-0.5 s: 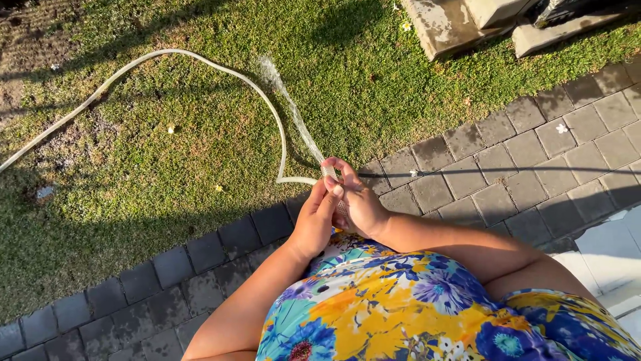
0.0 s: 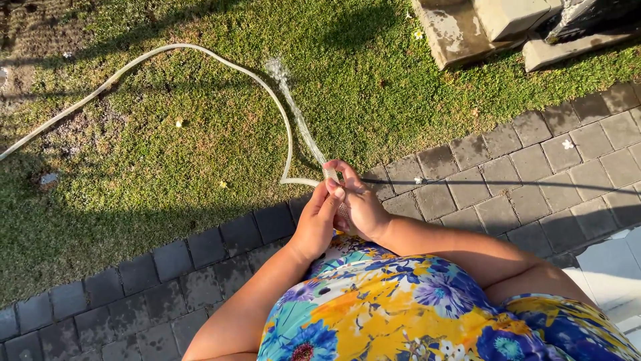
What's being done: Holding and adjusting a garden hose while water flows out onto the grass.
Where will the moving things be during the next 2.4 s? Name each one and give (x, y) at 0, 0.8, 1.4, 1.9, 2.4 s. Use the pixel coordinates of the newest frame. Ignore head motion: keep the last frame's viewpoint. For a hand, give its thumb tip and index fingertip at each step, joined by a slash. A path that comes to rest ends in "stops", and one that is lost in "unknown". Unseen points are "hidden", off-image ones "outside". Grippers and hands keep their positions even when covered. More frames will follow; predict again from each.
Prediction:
white garden hose: (256, 77) (234, 82) (223, 82) (214, 87) (209, 82)
left hand: (339, 192)/(344, 186) (317, 198)/(324, 188) (301, 199)/(311, 194) (284, 198)/(294, 197) (274, 194)/(285, 187)
right hand: (334, 180)/(327, 168) (310, 187)/(304, 175) (295, 188)/(293, 174) (279, 185)/(277, 172) (267, 184)/(267, 168)

